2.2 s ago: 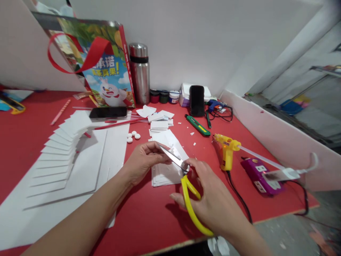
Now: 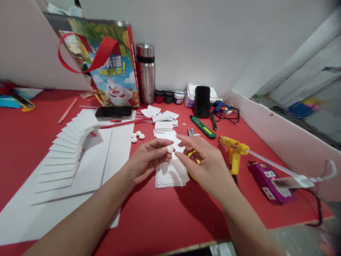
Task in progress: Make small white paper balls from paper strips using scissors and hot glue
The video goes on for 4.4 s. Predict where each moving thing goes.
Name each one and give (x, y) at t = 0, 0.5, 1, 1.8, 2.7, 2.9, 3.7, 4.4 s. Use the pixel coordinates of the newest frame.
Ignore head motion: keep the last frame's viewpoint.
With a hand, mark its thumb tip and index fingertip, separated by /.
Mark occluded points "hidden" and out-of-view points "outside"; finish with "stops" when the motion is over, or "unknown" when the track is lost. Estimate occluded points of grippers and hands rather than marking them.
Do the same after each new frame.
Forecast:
scissors with yellow and red handles: (197, 151) (197, 151) (198, 152) (209, 166) (190, 180) (190, 180) (189, 180) (204, 174)
right hand: (180, 150)/(177, 138) (173, 153)/(173, 152) (201, 161)/(205, 157) (194, 173)/(204, 157) (177, 187)/(189, 166) (176, 187)/(190, 165) (179, 183)/(190, 166) (193, 175)/(200, 166)

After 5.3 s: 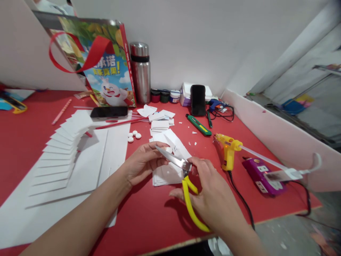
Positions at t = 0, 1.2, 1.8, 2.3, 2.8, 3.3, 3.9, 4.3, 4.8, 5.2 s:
scissors with yellow and red handles: (188, 178) (189, 179) (208, 166) (189, 178) (189, 179) (188, 177) (201, 164) (191, 175) (189, 177) (190, 178)
right hand: (175, 185)/(187, 162) (179, 183)/(186, 166) (194, 171)/(206, 158) (178, 187)/(188, 165) (181, 181)/(189, 163) (178, 180)/(187, 161) (187, 168)/(195, 160) (179, 182)/(189, 160) (176, 183)/(187, 161) (177, 186)/(187, 163)

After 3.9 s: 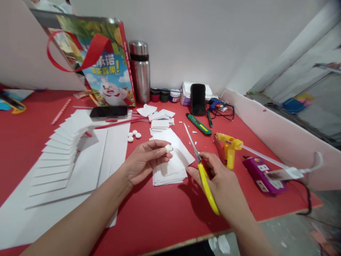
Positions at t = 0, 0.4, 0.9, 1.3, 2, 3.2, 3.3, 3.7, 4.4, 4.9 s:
scissors with yellow and red handles: (201, 164) (191, 175) (189, 176) (190, 178) (200, 157) (188, 178) (188, 178) (189, 175) (196, 150) (195, 151)
small white paper ball: (169, 148) (168, 150) (169, 151) (168, 152) (168, 151) (165, 152) (165, 152) (165, 151) (161, 145) (144, 139)
left hand: (167, 150)/(168, 145) (166, 152)/(167, 146) (166, 155)/(168, 148) (168, 154)/(169, 151) (166, 151)/(169, 146) (165, 154)/(165, 149) (165, 154)/(165, 149) (164, 152)/(165, 150) (161, 140)/(161, 147) (145, 139)/(145, 138)
right hand: (187, 168)/(195, 159) (179, 182)/(189, 160) (176, 183)/(187, 161) (178, 186)/(187, 163) (196, 159)/(202, 153) (173, 194)/(183, 164) (174, 193)/(183, 165) (180, 178)/(185, 164) (196, 154)/(201, 154) (169, 136)/(174, 136)

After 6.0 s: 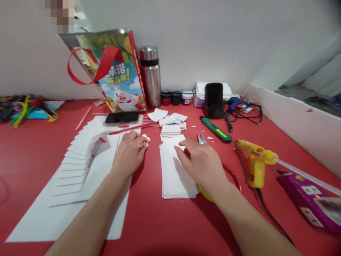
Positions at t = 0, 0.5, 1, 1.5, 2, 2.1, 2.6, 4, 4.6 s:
scissors with yellow and red handles: (208, 158) (208, 158) (208, 158) (208, 158) (208, 158) (208, 158) (208, 158) (212, 163) (214, 170)
white paper sheet: (177, 164) (177, 164) (177, 164) (180, 163) (179, 149) (183, 142) (183, 142) (174, 156) (170, 156)
left hand: (145, 143)/(149, 142) (152, 142)/(149, 143) (177, 169)/(183, 163) (176, 165)/(178, 170) (195, 193)/(207, 202) (199, 194)/(202, 201) (169, 148)/(168, 143) (165, 152)/(164, 146) (162, 151)/(162, 143)
right hand: (179, 148)/(180, 147) (194, 138)/(195, 142) (191, 146)/(191, 151) (186, 148)/(190, 146) (195, 136)/(191, 137) (200, 131)/(195, 132) (193, 131)/(194, 133) (200, 144)/(197, 149) (200, 211)/(202, 227)

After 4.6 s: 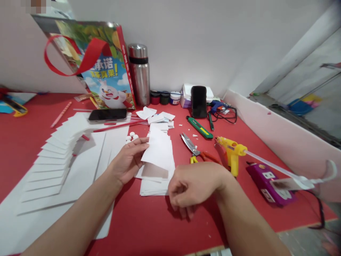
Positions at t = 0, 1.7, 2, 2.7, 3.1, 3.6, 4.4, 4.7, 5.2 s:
white paper sheet: (159, 151) (164, 146) (170, 160) (172, 158) (173, 163) (166, 156) (168, 153) (169, 155) (177, 162)
left hand: (150, 147)/(151, 140) (159, 147)/(157, 147) (153, 142)/(151, 148) (148, 142)/(152, 138) (145, 142)/(150, 143) (156, 144)/(149, 129) (151, 145)/(156, 143) (155, 144)/(155, 145) (158, 149)/(159, 145)
right hand: (185, 199)/(186, 211) (167, 136)/(165, 140) (164, 148)/(166, 142) (170, 144)/(166, 136) (172, 146)/(167, 147) (162, 147)/(165, 140) (173, 146)/(166, 144) (176, 149)/(164, 148) (172, 144)/(166, 146)

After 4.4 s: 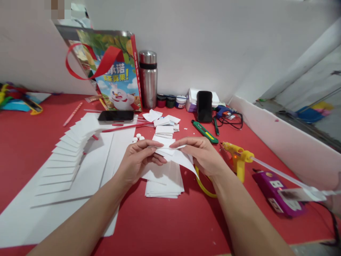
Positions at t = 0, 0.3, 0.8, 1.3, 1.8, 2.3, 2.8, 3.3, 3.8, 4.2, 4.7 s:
white paper sheet: (175, 156) (176, 158) (183, 165) (175, 158) (169, 151) (183, 162) (193, 176) (191, 174) (187, 177) (185, 169) (165, 161)
left hand: (158, 148)/(162, 145) (162, 147)/(161, 147) (164, 152)/(166, 147) (164, 151)/(164, 151) (154, 151)/(160, 145) (160, 153)/(161, 151) (164, 159)/(166, 158) (165, 159)/(167, 157) (165, 159)/(169, 156) (162, 145)/(165, 147) (163, 158)/(156, 167)
right hand: (180, 150)/(172, 147) (182, 153)/(170, 151) (179, 148)/(172, 150) (172, 156)/(163, 152) (176, 154)/(164, 149) (185, 143)/(180, 145) (183, 134)/(190, 148) (177, 145)/(176, 140) (161, 164)/(168, 169) (167, 154)/(168, 162) (166, 162)/(170, 170)

